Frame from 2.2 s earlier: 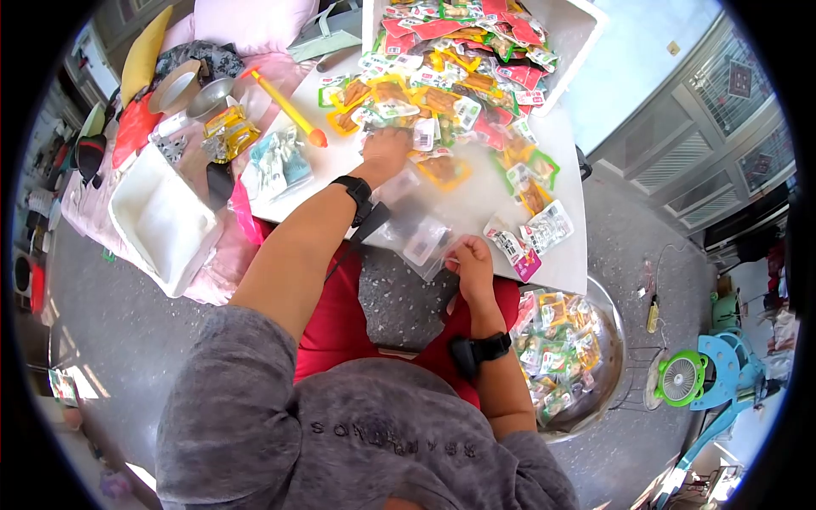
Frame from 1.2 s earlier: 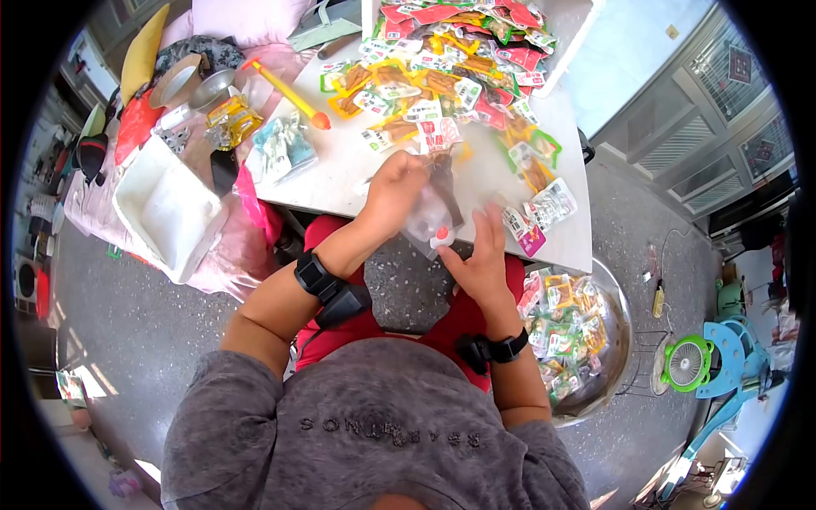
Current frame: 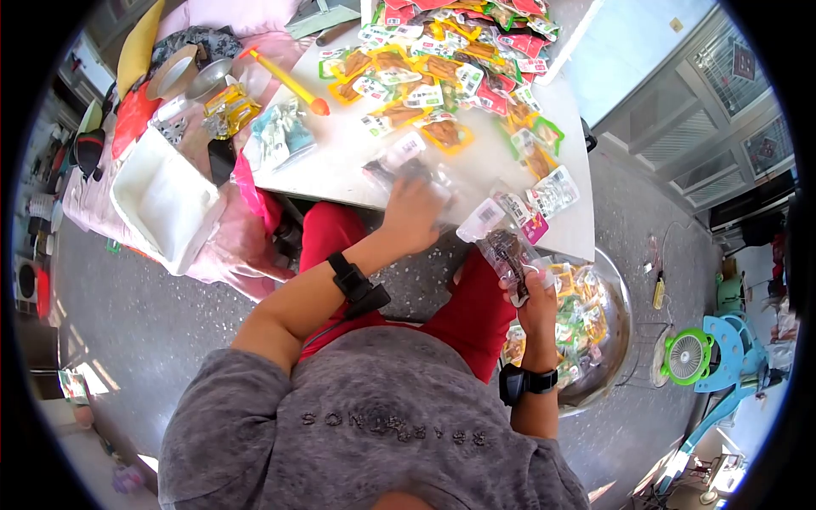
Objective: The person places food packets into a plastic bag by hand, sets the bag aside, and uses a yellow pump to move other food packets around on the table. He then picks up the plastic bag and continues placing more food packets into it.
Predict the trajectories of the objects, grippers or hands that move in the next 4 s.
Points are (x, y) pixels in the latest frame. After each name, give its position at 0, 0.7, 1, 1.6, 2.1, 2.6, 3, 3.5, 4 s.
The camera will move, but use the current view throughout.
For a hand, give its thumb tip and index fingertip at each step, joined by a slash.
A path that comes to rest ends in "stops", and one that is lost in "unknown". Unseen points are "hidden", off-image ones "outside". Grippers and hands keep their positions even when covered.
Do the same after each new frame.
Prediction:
clear plastic bag with dark food packets: (411, 176) (408, 178) (405, 174) (410, 174) (422, 173) (423, 182) (426, 186) (432, 202) (435, 247)
clear packet of dark food: (500, 245) (471, 239) (456, 229) (426, 183) (430, 167) (433, 174) (433, 171) hidden hidden
left hand: (437, 227)/(449, 197) (432, 224)/(438, 206) (438, 222)/(438, 213) (436, 223)/(436, 216) (437, 226)/(440, 216) (415, 227)/(429, 207) (400, 236)/(420, 224) (407, 197)/(425, 185) (431, 233)/(435, 225)
right hand: (533, 270)/(522, 263) (501, 254)/(486, 248) (484, 238)/(470, 237) (445, 210)/(439, 211) (445, 194)/(435, 189) (465, 230)/(466, 223) (453, 239)/(455, 211) (454, 228)/(463, 207) (446, 271)/(457, 242)

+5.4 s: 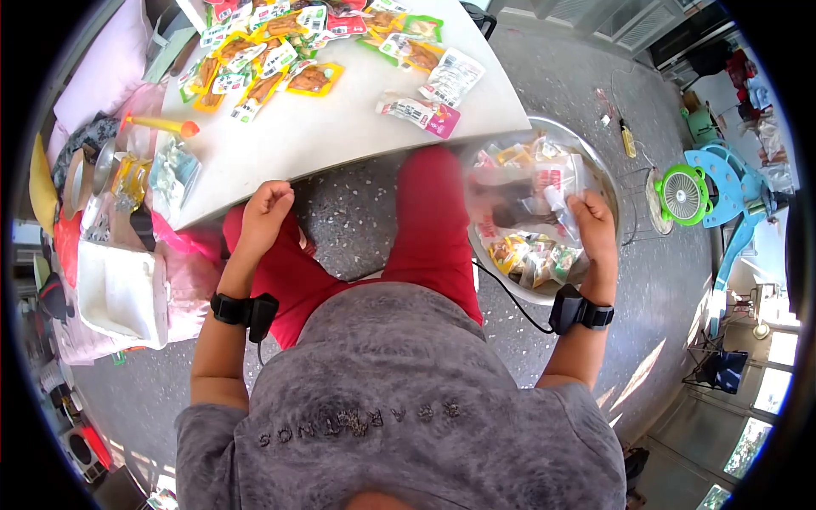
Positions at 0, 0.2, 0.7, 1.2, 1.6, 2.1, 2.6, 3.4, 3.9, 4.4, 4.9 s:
clear plastic bag with dark food packets: (525, 198) (553, 213) (515, 201) (489, 203) hidden hidden hidden hidden hidden hidden hidden
left hand: (288, 196)/(288, 187) (255, 212)/(251, 205) (249, 228)/(244, 219) (247, 228)/(243, 221) (177, 253)/(167, 246) (143, 302)/(143, 305) (142, 297)/(141, 303) (131, 287)/(130, 292) (143, 291)/(143, 294) (129, 291)/(133, 293) (140, 188)/(166, 164)
right hand: (570, 200)/(571, 210) (578, 215)/(578, 221) (531, 226)/(530, 226) (509, 209)/(508, 211) (440, 174)/(443, 166) (425, 180)/(426, 170) stops

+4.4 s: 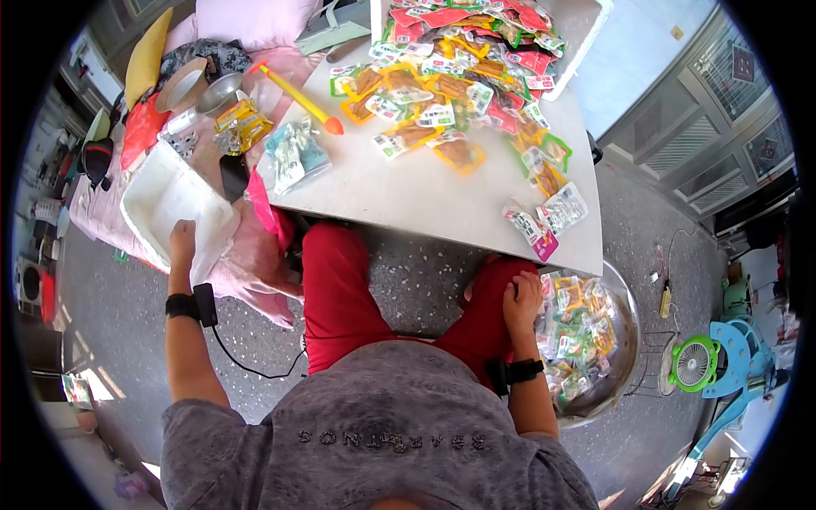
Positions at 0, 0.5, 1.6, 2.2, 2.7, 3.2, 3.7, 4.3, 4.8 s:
clear plastic bag: hidden (326, 217) (372, 198) (364, 195) (368, 193) (370, 191) (371, 183) (368, 183) (367, 188)
yellow snack packet with white label: (456, 150) (456, 150) (456, 150) (456, 150) (456, 150) (456, 150) (456, 150) (449, 158) (445, 163)
left hand: (191, 222)/(193, 226) (314, 164)/(344, 161) (410, 200)/(405, 197) (419, 202)/(411, 204) (411, 200)/(410, 205) (414, 205)/(411, 199) (409, 204)/(406, 188) (412, 212)/(413, 204) (413, 214)/(414, 206)

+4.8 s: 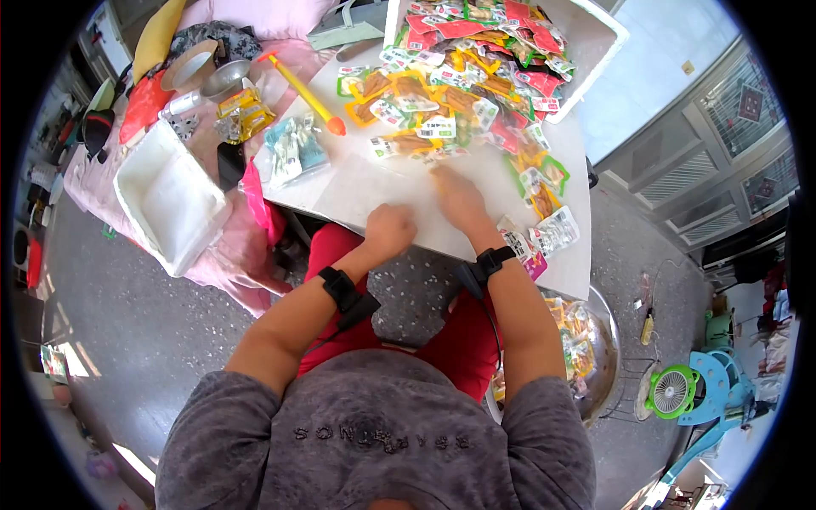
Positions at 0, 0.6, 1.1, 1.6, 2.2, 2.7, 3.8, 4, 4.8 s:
clear plastic bag: (370, 198) (368, 206) (383, 208) (386, 205) (392, 196) (416, 212) (416, 212) (416, 212) (399, 199)
yellow snack packet with white label: (444, 176) (456, 202) (451, 235) (422, 210) (405, 190) (414, 183) (414, 183) (414, 183) (408, 194)
yellow snack packet with white label: (400, 145) (400, 145) (400, 145) (400, 145) (400, 145) (408, 142) (428, 199) (448, 214) (473, 243)
left hand: (407, 224)/(409, 216) (409, 222)/(409, 216) (420, 226)/(418, 224) (428, 226)/(436, 216) (431, 225)/(434, 218) (382, 163)/(381, 145) (421, 178)/(428, 175) (429, 182)/(437, 179) (416, 241)/(414, 231)
right hand: (447, 187)/(440, 172) (493, 202)/(490, 190) (476, 218)/(474, 216) (453, 223)/(455, 219) (444, 217)/(449, 209) (458, 220)/(461, 212) (465, 219)/(460, 211) (469, 227)/(459, 216) (492, 261)/(491, 252)

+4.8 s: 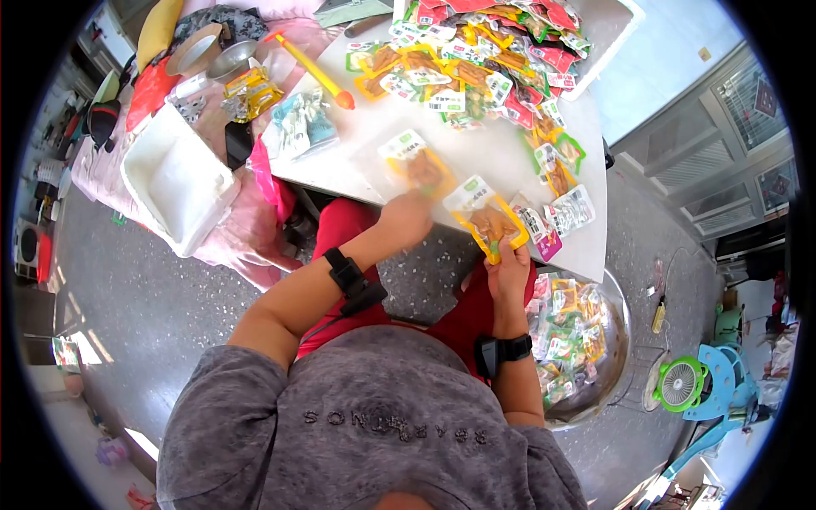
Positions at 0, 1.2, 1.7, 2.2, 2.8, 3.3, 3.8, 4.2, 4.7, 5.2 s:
clear plastic bag: (408, 170) (412, 169) (412, 169) (408, 168) (398, 174) (401, 177) (388, 178) (389, 176) (405, 163) (400, 164)
yellow snack packet with white label: (417, 164) (418, 164) (418, 164) (412, 163) (388, 160) (389, 162) (383, 160) (385, 157) (402, 148) (400, 148)
yellow snack packet with white label: (486, 218) (498, 230) (486, 230) (464, 215) (438, 209) (398, 182) (374, 181) (366, 176) (377, 165) (373, 166)
yellow snack packet with white label: (556, 171) (556, 171) (556, 171) (556, 171) (556, 171) (556, 171) (556, 171) (556, 171) (552, 159) (530, 151)
left hand: (427, 216)/(426, 206) (445, 221)/(440, 200) (431, 214)/(425, 211) (445, 202)/(439, 198) (428, 197)/(424, 197) (433, 207)/(440, 196) (421, 217)/(419, 215) (413, 231)/(409, 192) (425, 222)/(420, 178) (423, 217)/(419, 181)
right hand: (506, 238)/(505, 228) (516, 244)/(518, 229) (499, 241)/(502, 230) (476, 216)/(473, 204) (452, 205)/(450, 191) (435, 192)/(431, 181) (431, 195)/(425, 190) (457, 190)/(452, 186) (544, 172)/(555, 165) (540, 157)/(540, 148)

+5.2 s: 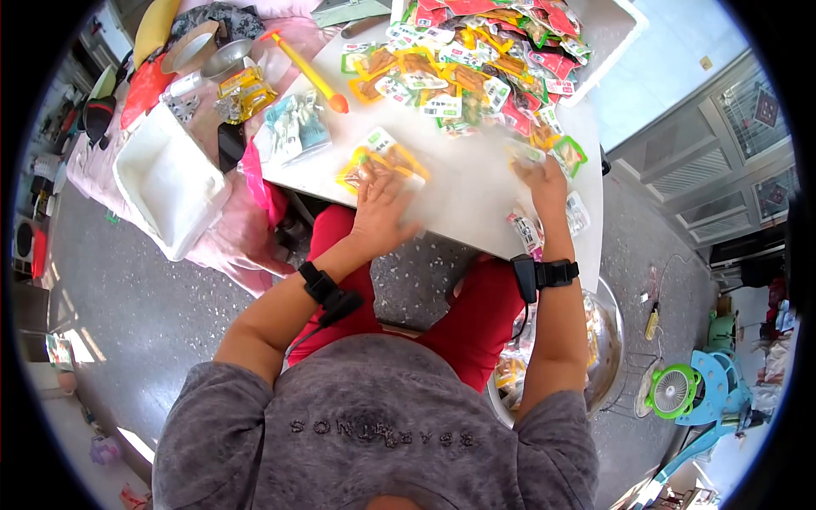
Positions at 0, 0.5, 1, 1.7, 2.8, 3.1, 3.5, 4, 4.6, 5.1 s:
clear plastic bag: (393, 172) (393, 182) (393, 182) (392, 181) (396, 180) (393, 179) (398, 184) (400, 186) (394, 191) (385, 187)
yellow snack packet with white label: (365, 173) (378, 183) (378, 183) (376, 182) (363, 180) (358, 181) (364, 187) (373, 188) (365, 185) (364, 188)
yellow snack packet with white label: (527, 159) (473, 199) (453, 263) (480, 226) (419, 185) (407, 179) (400, 173) (399, 172) stops
left hand: (415, 226)/(412, 189) (450, 214)/(456, 193) (435, 257)/(440, 252) (428, 220)/(422, 211) (425, 217)/(424, 207) (419, 219)/(416, 214) (410, 247)/(405, 240) (329, 352)/(328, 347) (337, 343)/(336, 338) (314, 356)/(312, 350)
right hand: (537, 167)/(537, 157) (502, 190)/(492, 169) (485, 249)/(477, 237) (504, 235)/(503, 226) (441, 204)/(439, 201) (437, 207)/(433, 210) (433, 205)/(427, 202) (449, 219)/(451, 206) (413, 241)/(422, 202) (403, 212)/(407, 212)

